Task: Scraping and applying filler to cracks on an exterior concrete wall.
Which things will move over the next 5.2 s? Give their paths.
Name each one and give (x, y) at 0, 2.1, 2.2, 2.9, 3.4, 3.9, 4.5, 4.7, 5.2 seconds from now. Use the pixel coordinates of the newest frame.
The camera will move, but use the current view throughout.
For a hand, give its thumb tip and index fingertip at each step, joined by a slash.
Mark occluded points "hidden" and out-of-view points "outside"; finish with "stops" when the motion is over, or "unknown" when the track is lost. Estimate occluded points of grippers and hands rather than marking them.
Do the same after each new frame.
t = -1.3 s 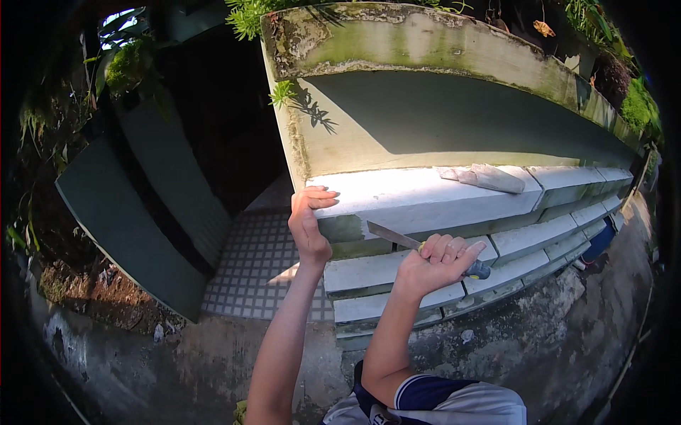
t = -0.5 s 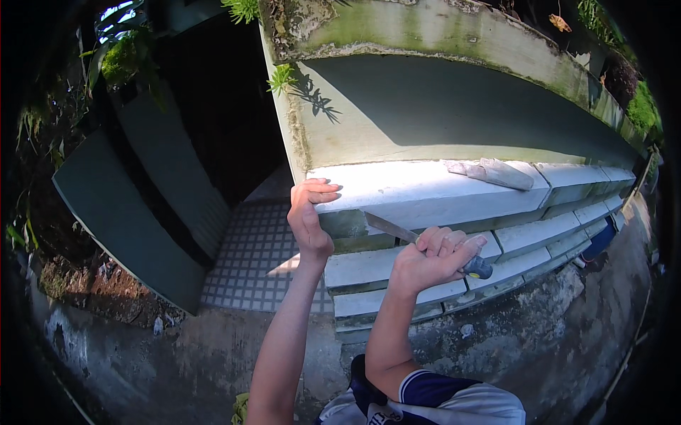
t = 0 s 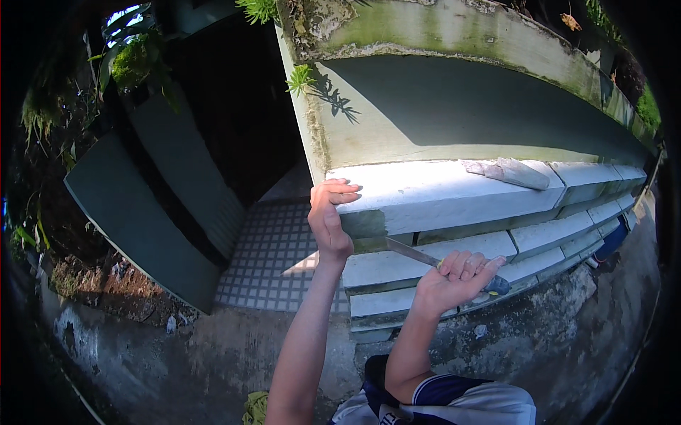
putty knife with grey handle: (441, 265) (408, 253) (419, 258) (440, 259) (436, 253) (437, 254) (436, 230) (438, 226) (428, 226)
left hand: (330, 205)/(352, 200) (327, 204)/(348, 200) (328, 203)/(348, 199) (329, 205)/(349, 198) (332, 206)/(352, 198) (311, 218)/(351, 202) (299, 236)/(350, 207) (299, 235)/(350, 211) (305, 233)/(352, 214)
right hand: (501, 257)/(471, 278) (474, 243)/(451, 265) (477, 247)/(454, 269) (490, 251)/(467, 267) (488, 243)/(463, 265) (496, 261)/(469, 260) (506, 241)/(491, 238) (492, 226)/(483, 223) (457, 218)/(461, 219)

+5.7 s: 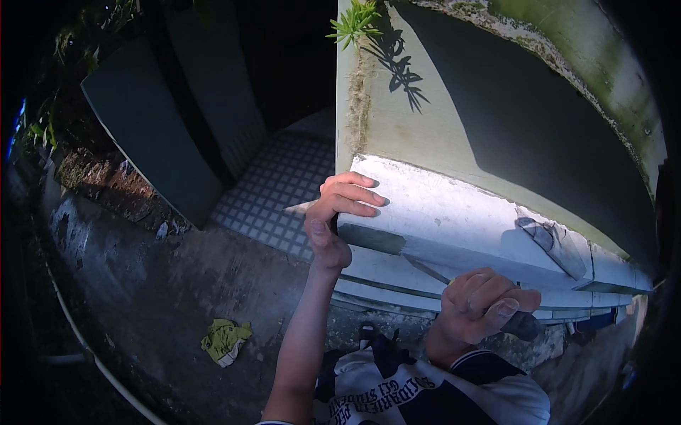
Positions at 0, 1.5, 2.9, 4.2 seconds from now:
putty knife with grey handle: (455, 286) (459, 303) (465, 315) (445, 292)
right hand: (498, 311)/(499, 301) (486, 317)/(488, 300) (464, 318)/(467, 306) (459, 304)/(469, 294)

